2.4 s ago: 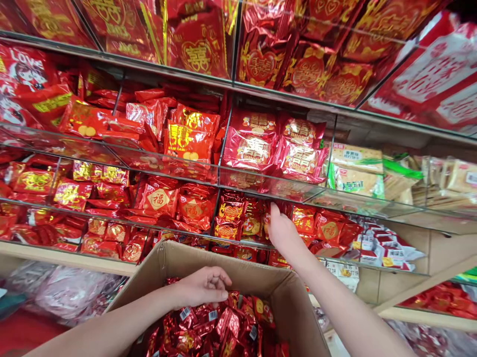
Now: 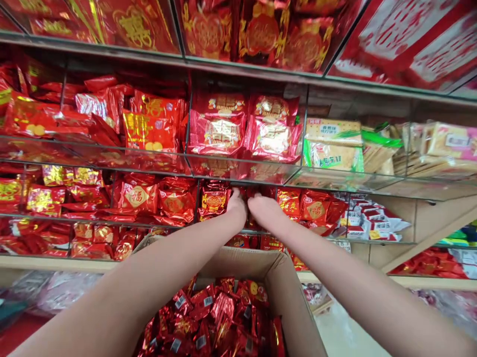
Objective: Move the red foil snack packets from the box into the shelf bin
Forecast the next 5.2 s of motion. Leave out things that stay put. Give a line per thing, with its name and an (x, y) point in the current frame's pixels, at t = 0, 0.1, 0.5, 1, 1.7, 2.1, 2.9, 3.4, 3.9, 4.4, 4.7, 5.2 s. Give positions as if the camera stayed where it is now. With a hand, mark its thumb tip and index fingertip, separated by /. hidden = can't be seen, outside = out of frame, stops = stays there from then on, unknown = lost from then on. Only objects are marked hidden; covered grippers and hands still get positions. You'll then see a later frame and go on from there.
red and gold foil snack packet: hidden hidden hidden hidden (235, 280) (244, 261) hidden hidden hidden hidden hidden hidden
right hand: (256, 204)/(252, 205) (265, 220)/(262, 221) (266, 294)/(263, 299) (241, 282)/(240, 288) (241, 271)/(240, 268) (250, 264)/(260, 242) (255, 199)/(253, 193) (251, 207)/(250, 205) (250, 202)/(246, 202) (241, 219)/(243, 218) unknown

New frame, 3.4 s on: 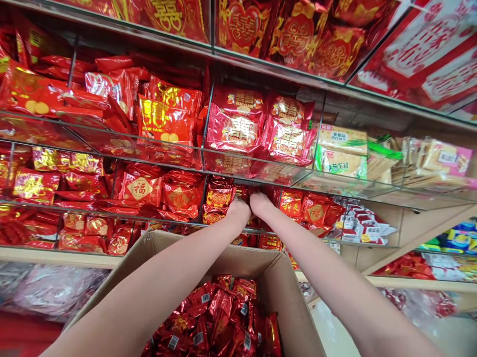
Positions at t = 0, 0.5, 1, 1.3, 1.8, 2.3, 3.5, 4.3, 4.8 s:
red and gold foil snack packet: hidden hidden hidden hidden hidden hidden (253, 209) (241, 214) hidden
left hand: (247, 212)/(245, 208) (245, 211)/(245, 205) (246, 210)/(249, 200) (253, 214)/(253, 208) (210, 339)/(217, 329) (214, 319)/(220, 308) (228, 277)/(230, 262) (218, 313)/(226, 307) (208, 323)/(211, 317)
right hand: (253, 206)/(252, 204) (253, 201)/(249, 200) (244, 218)/(245, 216) unknown

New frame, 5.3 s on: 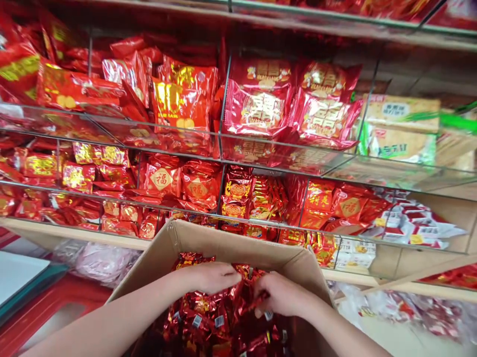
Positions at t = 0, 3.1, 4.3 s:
right hand: (257, 316)/(257, 308) (264, 172)/(263, 175) (258, 275)/(257, 275)

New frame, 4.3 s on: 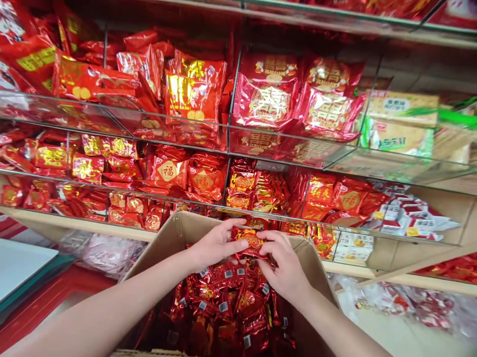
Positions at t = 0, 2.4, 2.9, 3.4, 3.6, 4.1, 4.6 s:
red and gold foil snack packet: hidden hidden hidden hidden hidden (248, 242) (257, 246)
left hand: (246, 238)/(248, 225) (235, 244)/(243, 212) (232, 242)/(243, 212) (235, 244)/(246, 212) (234, 242)/(245, 212) (250, 247)/(249, 224) (257, 255)/(263, 234)
right hand: (262, 259)/(261, 259) (245, 151)/(245, 153) (254, 158)/(257, 159) (250, 315)/(245, 299) (248, 315)/(243, 297) (260, 239)/(264, 242) (266, 231)/(266, 239)

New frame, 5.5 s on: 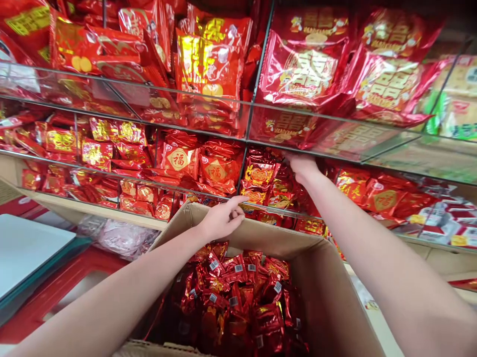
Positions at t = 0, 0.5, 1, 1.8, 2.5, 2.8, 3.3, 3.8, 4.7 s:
red and gold foil snack packet: hidden hidden hidden hidden (260, 268) (265, 259) (265, 244) (268, 247) hidden
left hand: (241, 218)/(249, 200) (240, 217)/(249, 201) (240, 218)/(248, 199) (244, 222)/(252, 202) (256, 295)/(256, 276) (273, 262)/(270, 246) (270, 252)/(269, 234) (267, 261)/(267, 234) (242, 238)/(252, 213)

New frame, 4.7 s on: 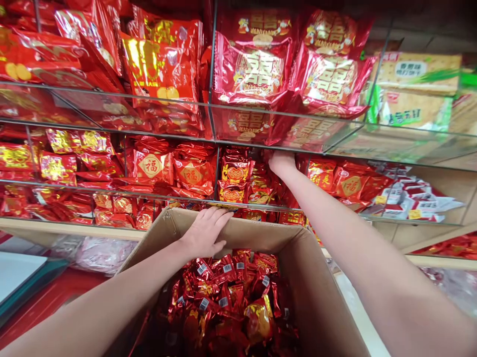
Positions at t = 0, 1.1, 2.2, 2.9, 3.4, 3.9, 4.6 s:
left hand: (225, 240)/(233, 214) (226, 243)/(233, 214) (225, 245)/(232, 213) (225, 246)/(232, 213) (227, 249)/(233, 216) (222, 237)/(233, 215) (243, 247)/(257, 240)
right hand: (264, 152)/(268, 149) (261, 144)/(263, 145) (257, 144)/(260, 141) unknown

